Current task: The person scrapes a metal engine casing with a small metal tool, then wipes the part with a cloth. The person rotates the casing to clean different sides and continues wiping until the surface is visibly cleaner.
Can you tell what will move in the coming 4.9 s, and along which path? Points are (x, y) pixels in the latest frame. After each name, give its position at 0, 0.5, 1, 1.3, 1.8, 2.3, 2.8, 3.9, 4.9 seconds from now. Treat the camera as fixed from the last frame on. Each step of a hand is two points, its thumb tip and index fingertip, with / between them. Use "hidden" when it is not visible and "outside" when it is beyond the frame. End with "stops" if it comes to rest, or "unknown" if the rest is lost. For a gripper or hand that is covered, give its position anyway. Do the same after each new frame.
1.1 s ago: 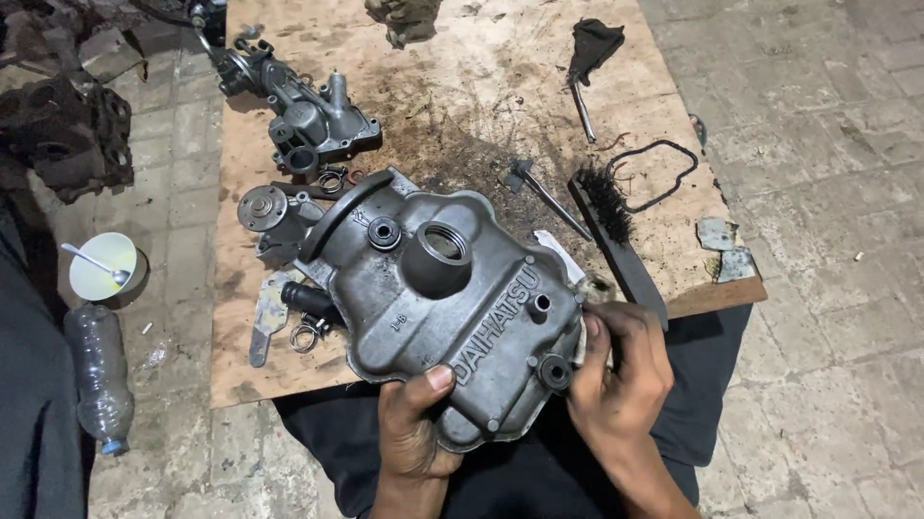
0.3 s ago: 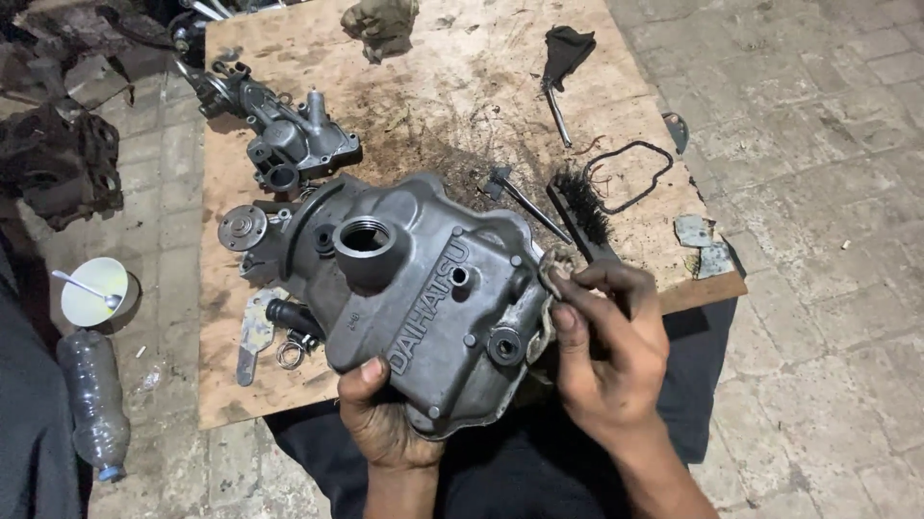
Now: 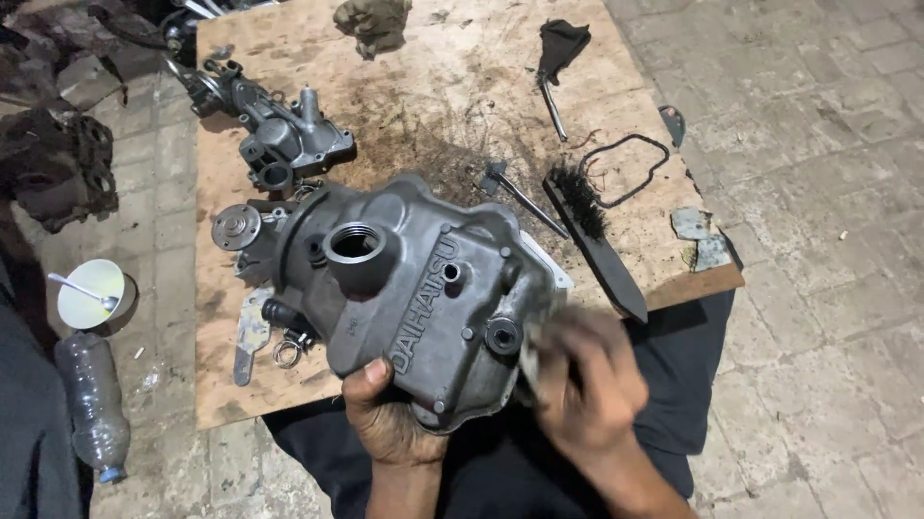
grey metal Daihatsu engine cover: (411, 300) (400, 297) (392, 296) (392, 296) (392, 298) (379, 296) (380, 301) (381, 288) (399, 297)
dirty beige wiping cloth: (536, 346) (539, 340) (517, 405) (496, 387) (515, 380) (499, 382) (499, 388) (431, 340) (486, 394)
left hand: (382, 372)/(379, 301) (388, 385)/(392, 307) (397, 354)/(392, 297) (405, 343)/(412, 306) (410, 332)/(405, 295) (423, 332)/(408, 305) (426, 327)/(417, 308) (397, 315)/(408, 296) (372, 324)/(414, 283)
right hand: (552, 334)/(552, 325) (561, 316)/(556, 305) (554, 365)/(547, 356) (481, 413)/(480, 405) (533, 383)/(529, 370) (512, 384)/(507, 371) (516, 377)/(508, 362) (438, 363)/(425, 319) (496, 447)/(470, 421)

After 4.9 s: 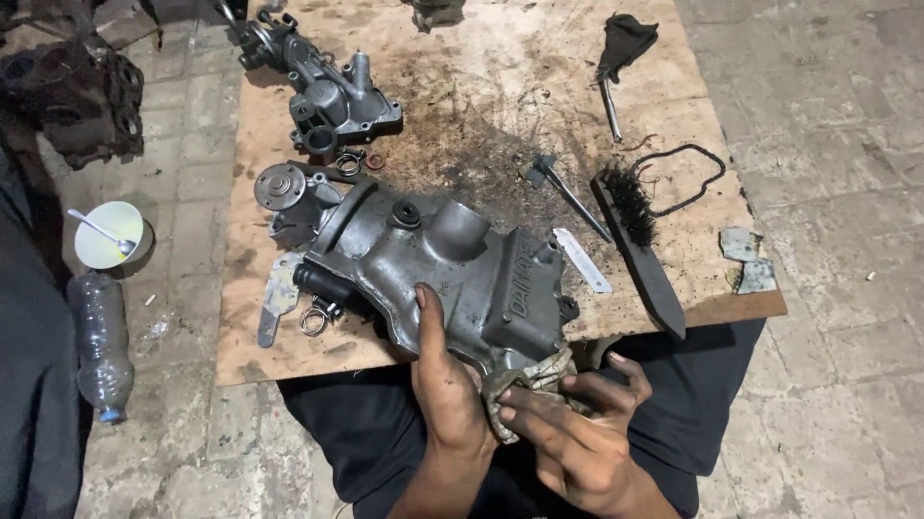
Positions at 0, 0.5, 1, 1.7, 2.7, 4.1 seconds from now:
dirty beige wiping cloth: (523, 386) (560, 364) (509, 405) (582, 372) (545, 375) (583, 61)
left hand: (418, 301)/(458, 264) (415, 292)/(440, 253) (415, 294)/(446, 256) (414, 294)/(437, 259) (493, 312)/(447, 271) (479, 319)/(468, 287)
right hand: (529, 441)/(504, 412) (592, 399)/(573, 380) (538, 417)/(515, 397) (598, 389)/(604, 348) (546, 392)/(553, 366) (629, 225)/(620, 206)

